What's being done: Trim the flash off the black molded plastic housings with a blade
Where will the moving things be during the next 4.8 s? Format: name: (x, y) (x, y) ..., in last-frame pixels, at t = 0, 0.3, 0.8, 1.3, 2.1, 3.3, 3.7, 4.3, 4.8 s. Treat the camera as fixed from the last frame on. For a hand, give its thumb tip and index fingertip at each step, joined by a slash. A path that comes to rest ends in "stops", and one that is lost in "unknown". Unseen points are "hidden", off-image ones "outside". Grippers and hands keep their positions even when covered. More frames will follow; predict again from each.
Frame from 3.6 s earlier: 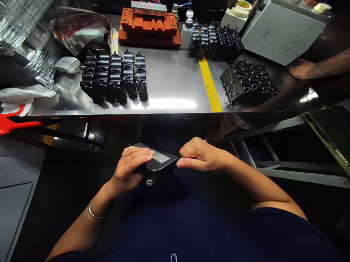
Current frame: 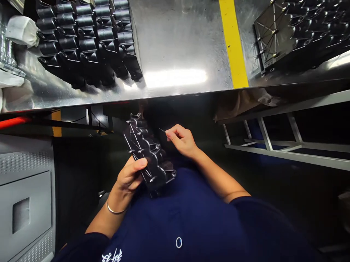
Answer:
black molded plastic housing: (149, 155) (136, 143) (144, 146) (145, 147) (151, 150) (143, 143) (145, 142) (148, 149) (152, 147)
thin metal trimming blade: (167, 133) (169, 157) hidden hidden (189, 141) (194, 141) (185, 127) (187, 145) (176, 141)
left hand: (147, 153)/(145, 144) (141, 156)/(141, 138) (147, 151)/(145, 145) (149, 146)/(148, 143) (146, 140)/(162, 143) (148, 142)/(148, 145) (145, 146)/(143, 142) (153, 154)/(152, 152) (149, 150)/(151, 144)
right hand: (168, 135)/(168, 140) (170, 178)/(170, 163) (168, 171)/(180, 160) (166, 165)/(180, 155) (179, 148)/(181, 143) (176, 140)/(177, 139) (175, 128)/(176, 128) (168, 164)/(181, 154) (173, 143)/(176, 145)

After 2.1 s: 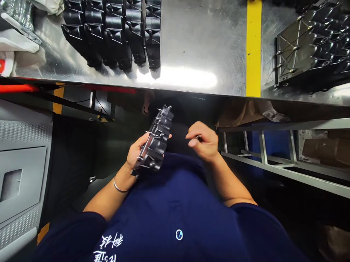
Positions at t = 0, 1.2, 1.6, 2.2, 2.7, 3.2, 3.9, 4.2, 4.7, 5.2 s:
black molded plastic housing: (155, 141) (148, 133) (150, 134) (153, 140) (156, 139) (159, 143) (151, 135) (149, 133) (159, 136) (157, 138)
thin metal trimming blade: (196, 138) (200, 139) (192, 124) (193, 142) (182, 135) (201, 130) (193, 132) (176, 133) (178, 134) (179, 136)
left hand: (151, 131)/(167, 136) (153, 134)/(153, 136) (148, 138)/(148, 132) (157, 145)/(156, 143) (152, 142)/(156, 136) (152, 142)/(159, 136) (146, 138)/(146, 133) (150, 139)/(150, 134) (152, 140)/(153, 135) (152, 141)/(155, 137)
right hand: (186, 142)/(186, 139) (184, 134)/(183, 135) (182, 124)/(183, 124) (173, 156)/(185, 150) (181, 136)/(181, 140) (178, 137)/(186, 139) (189, 135)/(182, 144) (176, 134)/(171, 140) (184, 131)/(175, 135) (179, 139)/(173, 138)

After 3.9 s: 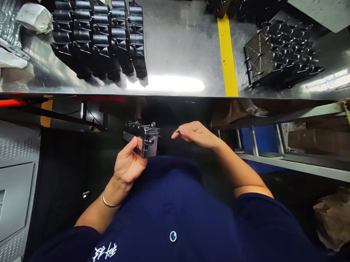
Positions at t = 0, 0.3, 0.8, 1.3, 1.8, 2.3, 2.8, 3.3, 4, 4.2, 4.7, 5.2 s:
black molded plastic housing: (143, 138) (140, 136) (151, 139) (149, 141) (149, 141) (148, 141) (134, 138) (121, 139) (128, 140) (127, 140) (137, 137) (150, 143)
thin metal trimming blade: (181, 132) (166, 133) (167, 135) (169, 136) (169, 136) (169, 136) (170, 142) (169, 145) (183, 140) (184, 142) (190, 141) (191, 136)
left hand: (138, 142)/(138, 136) (142, 142)/(141, 137) (144, 143)/(145, 138) (145, 144)/(147, 139) (145, 145)/(147, 140) (148, 147)/(148, 143) (149, 143)/(148, 145) (150, 149)/(149, 149) (149, 143)/(149, 143) (150, 144)/(149, 141) (151, 144)/(152, 142) (157, 148)/(156, 147)
right hand: (177, 134)/(173, 144) (165, 134)/(162, 141) (173, 131)/(166, 136) (168, 138)/(164, 139) (169, 140)/(164, 140) (171, 132)/(167, 133) (168, 144)/(165, 150) (167, 145)/(169, 155) (171, 138)/(169, 143) (167, 140)/(169, 145) (172, 165)/(179, 154) (167, 165)/(179, 149)

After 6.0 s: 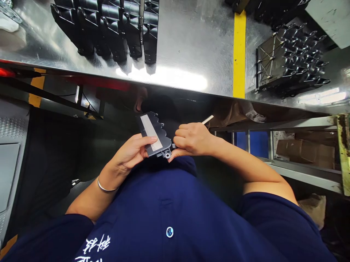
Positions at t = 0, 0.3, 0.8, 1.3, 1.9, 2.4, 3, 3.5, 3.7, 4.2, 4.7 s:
black molded plastic housing: (155, 135) (157, 134) (165, 134) (161, 155) (160, 151) (161, 151) (160, 151) (160, 152) (165, 156) (160, 154) (158, 148)
thin metal trimming blade: (194, 130) (194, 134) (188, 137) (183, 140) (173, 138) (173, 141) (173, 145) (174, 145) (174, 146) (173, 148) (179, 143)
left hand: (159, 138)/(157, 139) (158, 137)/(157, 137) (155, 133)/(154, 135) (163, 145)/(157, 148) (160, 137)/(153, 143) (158, 137)/(153, 144) (156, 136)/(152, 142) (159, 137)/(153, 143) (161, 138)/(154, 145) (160, 137)/(152, 144) (156, 132)/(151, 140)
right hand: (168, 161)/(182, 144) (170, 159)/(168, 142) (167, 147)/(168, 121) (167, 138)/(165, 139) (170, 138)/(172, 147) (178, 144)/(177, 153) (173, 145)/(175, 153) (172, 146)/(178, 154) (179, 154)/(184, 163) (167, 168)/(179, 155) (165, 159)/(176, 148)

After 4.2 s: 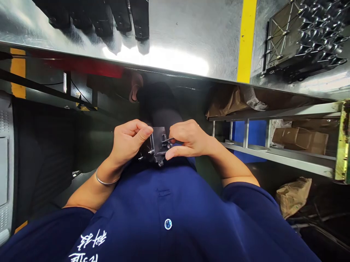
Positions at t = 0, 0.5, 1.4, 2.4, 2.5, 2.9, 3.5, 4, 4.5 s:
black molded plastic housing: (156, 146) (154, 140) (151, 136) (148, 135) (148, 135) (153, 140) (157, 158) (161, 155) (197, 12)
thin metal trimming blade: (171, 139) (178, 133) (169, 126) (169, 128) (180, 128) (179, 134) (179, 145) (200, 140) hidden
left hand: (156, 126)/(148, 135) (151, 122)/(147, 131) (148, 112)/(146, 126) (143, 109)/(144, 124) (142, 110)/(144, 125) (143, 122)/(145, 131) (149, 145)/(145, 145) (158, 141)/(149, 143) (152, 70)/(138, 58)
right hand: (164, 160)/(178, 146) (162, 151)/(175, 138) (171, 128)/(172, 134) (165, 129)/(169, 137) (166, 129)/(172, 137) (172, 156)/(173, 160) (171, 174)/(181, 150) (175, 171)/(190, 146) (190, 41)/(205, 21)

